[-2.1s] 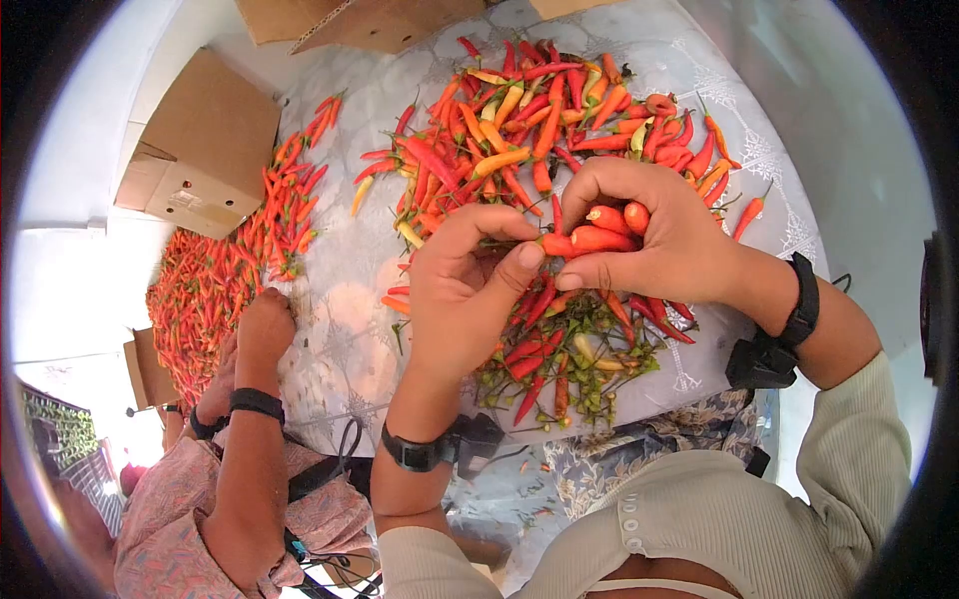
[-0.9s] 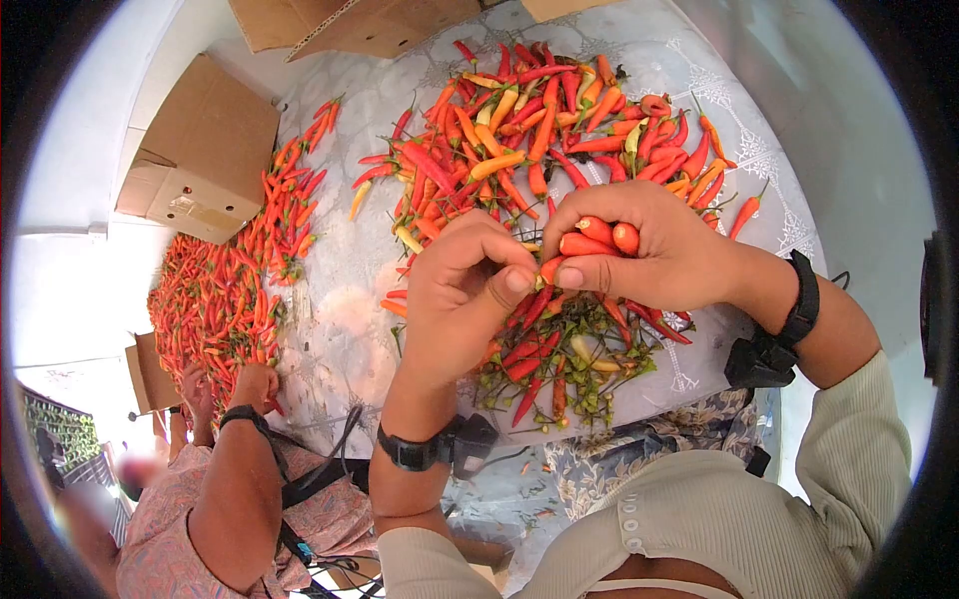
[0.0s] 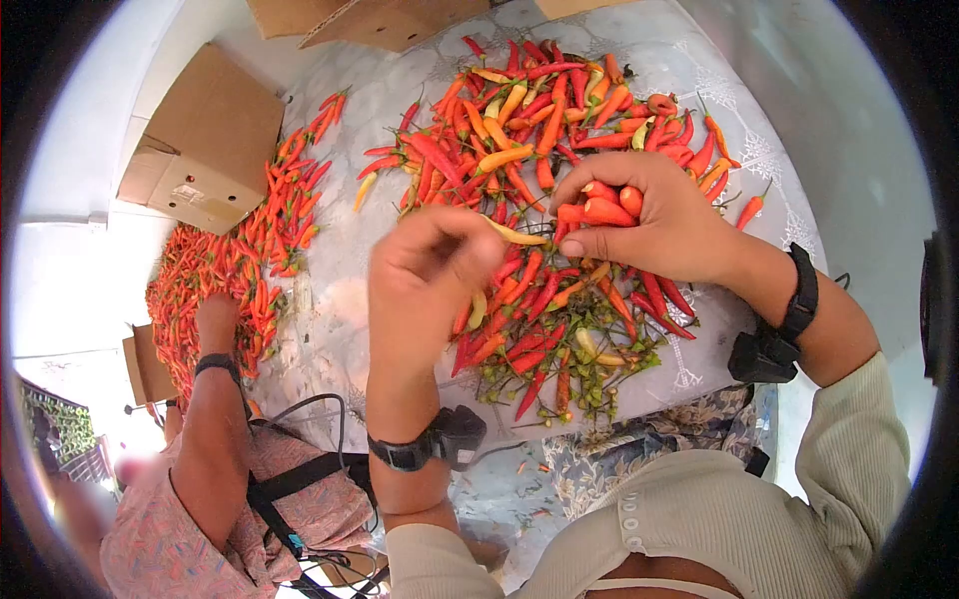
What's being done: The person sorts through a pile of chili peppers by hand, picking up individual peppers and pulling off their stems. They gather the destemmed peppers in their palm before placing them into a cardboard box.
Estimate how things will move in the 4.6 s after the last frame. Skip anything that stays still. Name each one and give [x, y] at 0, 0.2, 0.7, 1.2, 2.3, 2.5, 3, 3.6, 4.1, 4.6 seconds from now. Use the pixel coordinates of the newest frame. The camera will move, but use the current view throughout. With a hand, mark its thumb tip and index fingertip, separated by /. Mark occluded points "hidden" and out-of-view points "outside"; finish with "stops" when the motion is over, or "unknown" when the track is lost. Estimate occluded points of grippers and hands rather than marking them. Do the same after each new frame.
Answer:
bunch of orange chili peppers: [605, 205] [610, 203] [608, 199] [610, 205] [606, 234] [607, 229] [608, 236] [616, 202] [612, 218] [620, 194]
orange chili pepper: hidden hidden hidden [583, 261] [557, 261] [555, 256] [556, 265] [572, 233] [551, 238] [518, 219]
left hand: [500, 248]/[495, 245] [439, 202]/[427, 212] [440, 204]/[429, 212] [553, 257]/[533, 218] [529, 242]/[533, 236] [519, 243]/[524, 239] [394, 218]/[406, 210] [545, 261]/[516, 210] [541, 242]/[530, 223] [494, 226]/[481, 202]
right hand: [568, 243]/[570, 219] [569, 236]/[581, 223] [570, 227]/[583, 220] [566, 239]/[579, 225] [573, 286]/[559, 254] [573, 282]/[560, 253] [572, 284]/[565, 259] [573, 270]/[571, 226] [573, 279]/[577, 242] [569, 224]/[574, 217]

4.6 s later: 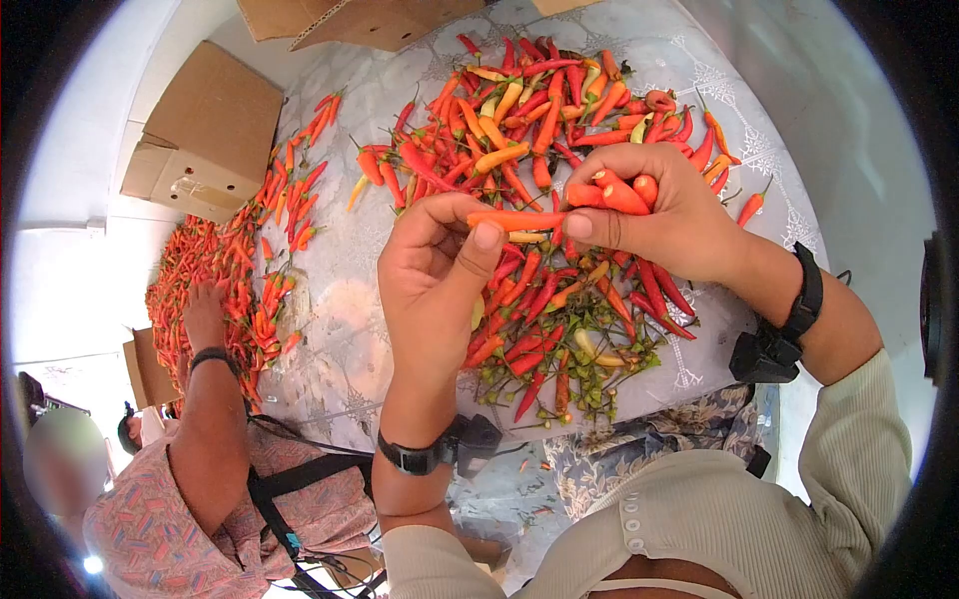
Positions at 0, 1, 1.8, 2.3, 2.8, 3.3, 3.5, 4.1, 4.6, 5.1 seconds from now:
bunch of orange chili peppers: [617, 193] [608, 221] [607, 220] hidden [842, 328] [909, 328] [865, 348] hidden hidden hidden
orange chili pepper: [514, 220] [531, 241] [526, 233] [759, 294] [824, 320] hidden hidden hidden hidden hidden
left hand: [489, 228]/[475, 203] [533, 247]/[514, 232] [528, 244]/[502, 222] [441, 205]/[435, 195] [464, 203]/[454, 201] [495, 224]/[486, 225] [491, 224]/[478, 231] [496, 236]/[482, 240] [508, 239]/[508, 237] [476, 222]/[462, 199]
right hand: [565, 225]/[571, 217] [564, 271]/[560, 246] [564, 267]/[565, 241] unknown

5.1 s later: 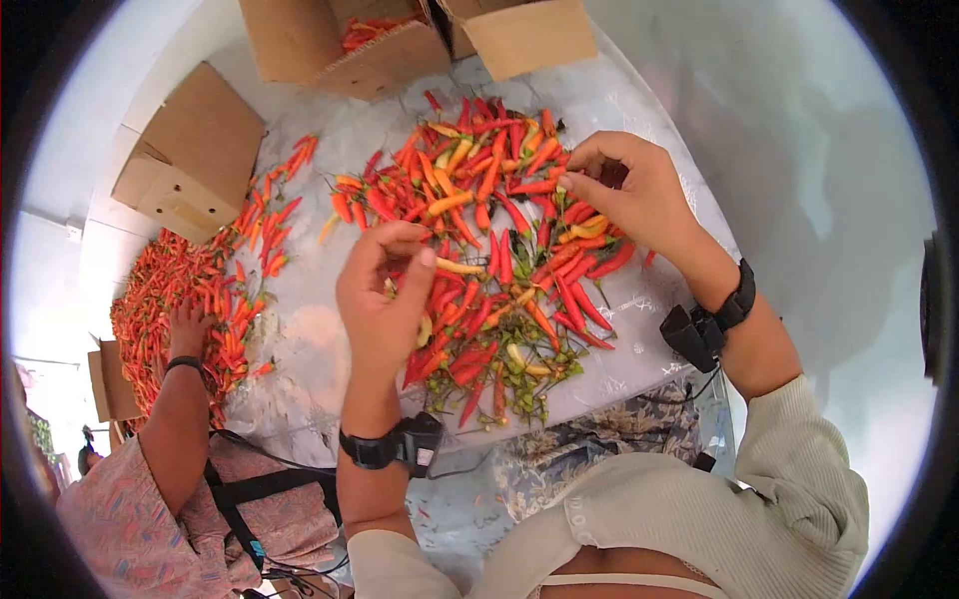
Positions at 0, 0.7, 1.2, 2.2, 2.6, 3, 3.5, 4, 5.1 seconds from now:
bunch of red chili peppers: hidden hidden hidden [501, 260] [510, 182] [568, 285] [549, 278] [592, 226] [532, 254]
left hand: [428, 252]/[417, 234] [420, 238]/[421, 232] [419, 243]/[417, 237] [470, 277]/[463, 273] [447, 274]/[449, 265] [463, 272]/[457, 267] [461, 269]/[455, 266] [465, 274]/[459, 270] [471, 265]/[464, 267]
right hand: [569, 186]/[575, 172] [540, 250]/[527, 246] [504, 279]/[496, 263] [488, 280]/[485, 266] [517, 183]/[498, 175] [559, 315]/[566, 295] [543, 320]/[548, 296] [527, 207]/[532, 226] [489, 295]/[496, 270]

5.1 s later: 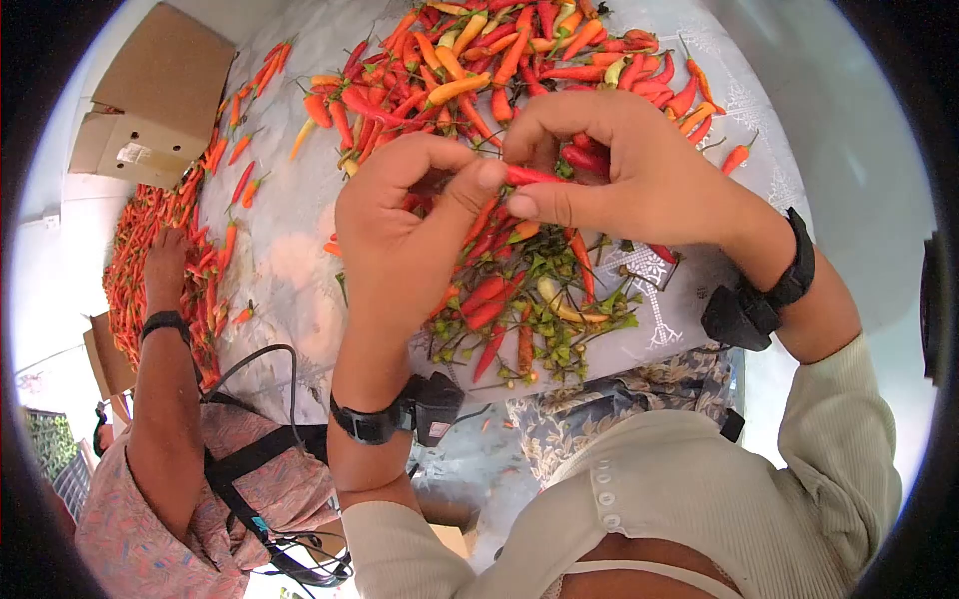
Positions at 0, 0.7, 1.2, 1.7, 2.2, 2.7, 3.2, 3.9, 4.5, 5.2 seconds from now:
bunch of red chili peppers: [586, 156] [568, 179] [554, 195] [543, 208] [581, 119] [582, 130] [562, 182] [575, 153] [598, 58] [584, 91]
red chili pepper: [533, 177] [518, 213] hidden hidden hidden hidden hidden hidden hidden hidden
red chili pepper: [490, 352] [490, 352] [478, 366] [489, 211] [529, 118] [493, 108] [516, 183] hidden hidden hidden
left hand: [491, 168]/[480, 171] [505, 207]/[495, 209] [450, 163]/[454, 131] [435, 146]/[436, 140] [516, 186]/[485, 162] [482, 165]/[459, 146] [490, 175]/[481, 169] [481, 187]/[474, 207] [477, 193]/[474, 200] [411, 142]/[420, 130]
right hand: [521, 213]/[528, 177] [525, 235]/[532, 229] [527, 353]/[513, 335] [498, 244]/[508, 207] [514, 143]/[542, 151] [519, 150]/[519, 124] [527, 202]/[517, 156] [522, 179]/[533, 155] [556, 71]/[553, 54] [554, 170]/[538, 158]

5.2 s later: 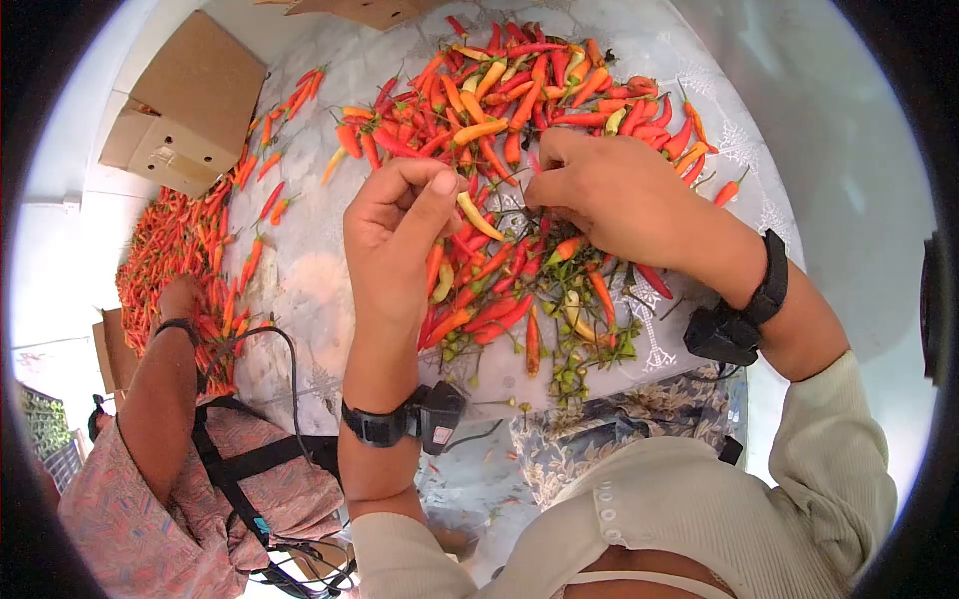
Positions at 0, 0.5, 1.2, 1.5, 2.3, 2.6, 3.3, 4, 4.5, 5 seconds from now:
bunch of red chili peppers: [590, 140] [574, 175] [577, 186] [572, 195] [599, 142] [621, 152] [725, 99] [663, 115] [612, 84] [613, 74]
red chili pepper: hidden [552, 243] [529, 243] [522, 251] hidden hidden hidden hidden hidden hidden
left hand: [442, 179]/[449, 169] [510, 205]/[498, 177] [512, 218]/[501, 205] [511, 227]/[500, 222] [475, 222]/[468, 226] [516, 294]/[516, 312] [486, 214]/[470, 201] [480, 224]/[474, 211] [434, 193]/[432, 181] [469, 195]/[470, 185]
right hand: [563, 208]/[549, 198] [525, 205]/[533, 207] [525, 229]/[529, 221] [524, 232]/[525, 236] [613, 58]/[537, 92] [577, 84]/[565, 121] [718, 123]/[721, 111] [657, 139]/[651, 121] [593, 80]/[576, 64] [564, 93]/[562, 71]

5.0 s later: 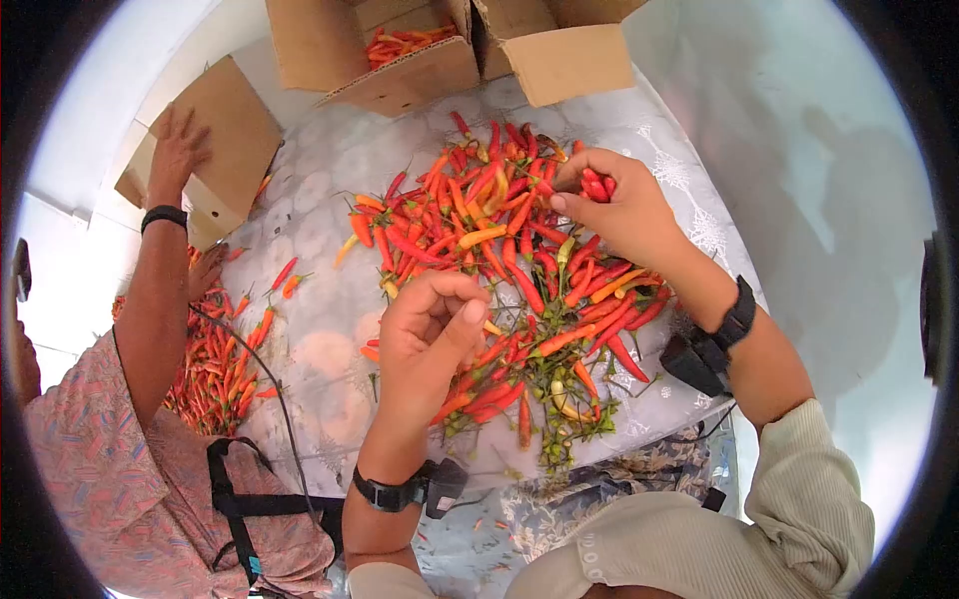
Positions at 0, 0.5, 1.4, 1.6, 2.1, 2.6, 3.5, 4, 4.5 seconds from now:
bunch of red chili peppers: [596, 186] [568, 272] [572, 322] [575, 335] [570, 231] [572, 254] [574, 301] [563, 294] [569, 308]
red chili pepper: hidden [509, 309] [527, 352] [529, 367] hidden hidden hidden hidden hidden
red chili pepper: hidden hidden hidden hidden hidden hidden [555, 361] [520, 315] [522, 339]
left hand: [479, 305]/[478, 293] [488, 301]/[485, 292] [518, 346]/[508, 340] [515, 367]/[508, 357] [528, 437]/[518, 423] [561, 439]/[560, 418] [515, 329]/[514, 300] [508, 314]/[490, 300] [514, 340]/[501, 327]
right hand: [555, 205]/[554, 183] [521, 299]/[514, 298] [534, 369]/[532, 345] [542, 384]/[538, 364] [543, 245]/[530, 232] [537, 253]/[510, 224] [565, 337]/[535, 337] [517, 341]/[522, 310] [531, 356]/[531, 338]

